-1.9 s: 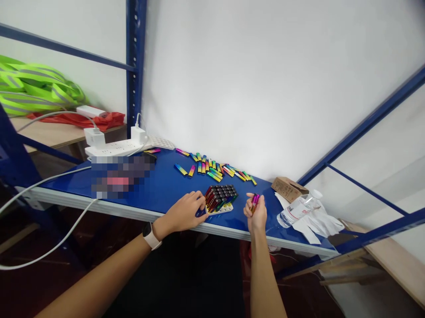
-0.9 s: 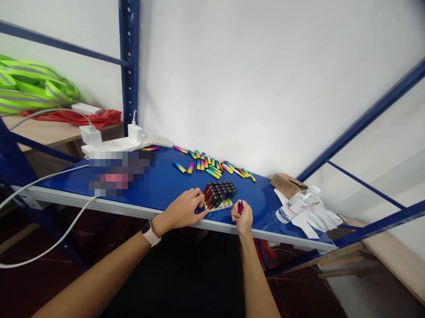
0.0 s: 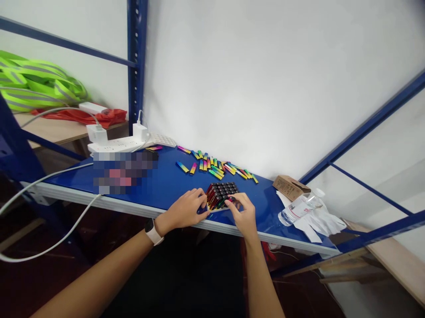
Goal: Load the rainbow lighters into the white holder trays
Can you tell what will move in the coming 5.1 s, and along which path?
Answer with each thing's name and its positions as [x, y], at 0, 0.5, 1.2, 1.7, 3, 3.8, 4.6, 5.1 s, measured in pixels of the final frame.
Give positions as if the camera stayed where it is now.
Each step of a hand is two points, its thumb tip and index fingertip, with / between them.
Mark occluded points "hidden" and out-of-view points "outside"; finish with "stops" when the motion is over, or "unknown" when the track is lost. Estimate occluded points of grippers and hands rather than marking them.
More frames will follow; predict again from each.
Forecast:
green rainbow lighter: hidden hidden hidden hidden [247, 204] [248, 204] [240, 200] [237, 199]
right hand: [228, 201]/[228, 199] [233, 194]/[237, 192] [210, 175]/[212, 171] [211, 161]/[214, 164] [250, 197]/[245, 206] [251, 196]/[244, 204] [237, 199]/[237, 197] [234, 200]/[239, 191]

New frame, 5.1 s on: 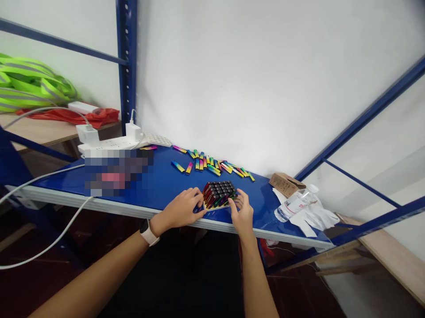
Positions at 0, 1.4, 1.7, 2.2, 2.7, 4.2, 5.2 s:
white holder tray full of lighters: [218, 197] [218, 197] [218, 197] [218, 197] [218, 197] [219, 197] [210, 190]
white holder tray: [157, 140] [157, 140] [157, 140] [157, 140] [157, 140] [157, 140] [166, 140]
left hand: [205, 210]/[199, 208] [206, 210]/[199, 209] [206, 209]/[199, 208] [206, 210]/[199, 208] [206, 209]/[199, 208] [206, 209]/[200, 208] [173, 141]/[169, 139]
right hand: [230, 199]/[235, 190] [250, 192]/[241, 194] [247, 195]/[246, 197] [252, 196]/[246, 208] [251, 197]/[246, 208] [228, 205]/[234, 189] [209, 207]/[219, 187]

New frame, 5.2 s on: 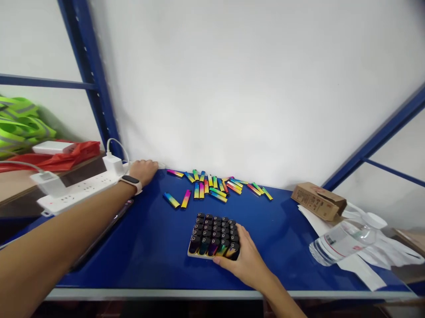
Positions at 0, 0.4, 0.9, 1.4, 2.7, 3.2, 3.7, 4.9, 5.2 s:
white holder tray full of lighters: [214, 239] [252, 221] [277, 209] stops
white holder tray: [158, 166] [171, 176] [216, 245] [216, 245] [211, 247] [211, 247] [211, 247] [223, 224] [224, 224]
left hand: [164, 168]/[161, 165] [167, 174]/[170, 169] [225, 243]/[231, 218] [207, 270]/[223, 233] [204, 187]/[203, 178] [216, 191]/[216, 182] [206, 191]/[205, 179] [210, 232]/[218, 207] [212, 232]/[219, 207]
right hand: [217, 260]/[228, 222] [254, 233]/[262, 215] [274, 217]/[277, 209] [255, 176]/[259, 176] [226, 183]/[231, 178] [233, 183]/[234, 180] [245, 190]/[248, 186] [239, 182]/[237, 198] [242, 182]/[238, 198]

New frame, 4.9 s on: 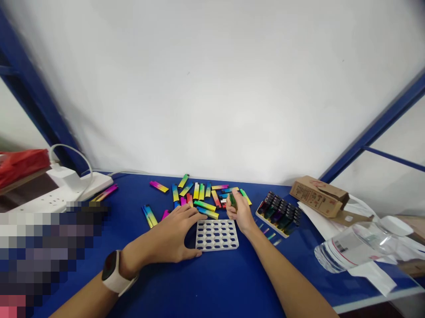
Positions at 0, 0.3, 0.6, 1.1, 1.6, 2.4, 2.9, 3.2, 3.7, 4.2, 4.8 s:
green rainbow lighter: [233, 201] [235, 198] [242, 197] [241, 197] [211, 212] [198, 217] [201, 220] [201, 214] stops
blue rainbow lighter: hidden hidden hidden hidden hidden hidden hidden hidden [227, 203] [228, 204] [218, 203]
left hand: [200, 254]/[208, 220] [202, 253]/[210, 220] [201, 250]/[207, 217] [202, 252]/[205, 220] [201, 254]/[204, 220] [201, 259]/[201, 223] [198, 262]/[199, 226] [200, 257]/[200, 223] [200, 252]/[201, 221] stops
right hand: [232, 188]/[231, 206] [236, 187]/[232, 206] [237, 186]/[236, 203] [240, 185]/[233, 199] [211, 211]/[208, 210] [211, 205]/[205, 209] [209, 214]/[209, 216] [223, 198]/[224, 203] [229, 193]/[221, 207] [229, 194]/[226, 210] [216, 205]/[215, 204]

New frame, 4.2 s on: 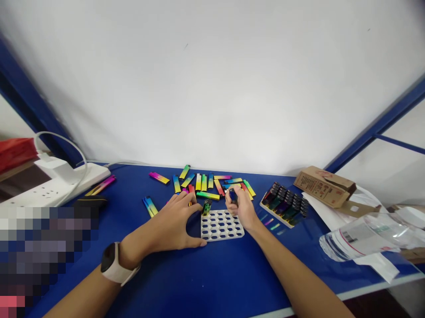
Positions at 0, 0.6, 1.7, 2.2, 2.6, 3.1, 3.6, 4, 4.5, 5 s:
blue rainbow lighter: [233, 195] [222, 194] [214, 208] [213, 203] stops
green rainbow lighter: hidden hidden hidden [235, 185] [241, 190] [241, 191] [235, 186] [221, 200] stops
left hand: [205, 244]/[204, 213] [206, 244]/[204, 211] [203, 247]/[203, 215] [204, 238]/[201, 210] stops
right hand: [233, 185]/[230, 202] [220, 196]/[219, 196] [214, 200]/[209, 194] [229, 186]/[231, 191] [243, 176]/[238, 196] [240, 180]/[238, 197] [232, 185]/[231, 187] [224, 195]/[220, 191] [230, 191]/[221, 193] [224, 200]/[221, 198]

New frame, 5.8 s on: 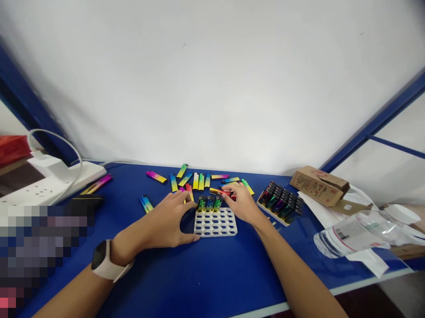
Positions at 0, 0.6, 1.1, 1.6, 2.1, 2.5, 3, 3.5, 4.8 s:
white holder tray: [215, 222] [215, 219] [215, 218] [215, 218] [215, 218] [215, 218] [214, 217] [215, 216] [213, 211]
red rainbow lighter: [220, 192] [237, 193] [239, 190] [240, 190] [236, 187] [229, 196] stops
red rainbow lighter: hidden hidden [231, 199] [231, 199] [231, 199] [231, 198] [232, 197] [233, 196] [244, 185]
left hand: [199, 237]/[199, 208] [199, 232]/[198, 206] [199, 231]/[198, 205] [199, 231]/[198, 206] [199, 231]/[198, 206] [199, 231]/[197, 204] [199, 231]/[196, 204] [199, 230]/[196, 204] [202, 227]/[194, 198]
right hand: [223, 194]/[221, 191] [237, 176]/[232, 179] [238, 176]/[237, 195] [239, 178]/[237, 195] [238, 176]/[232, 191] [228, 189]/[226, 190] [225, 199]/[221, 195] [237, 197]/[226, 194] [246, 172]/[242, 189]

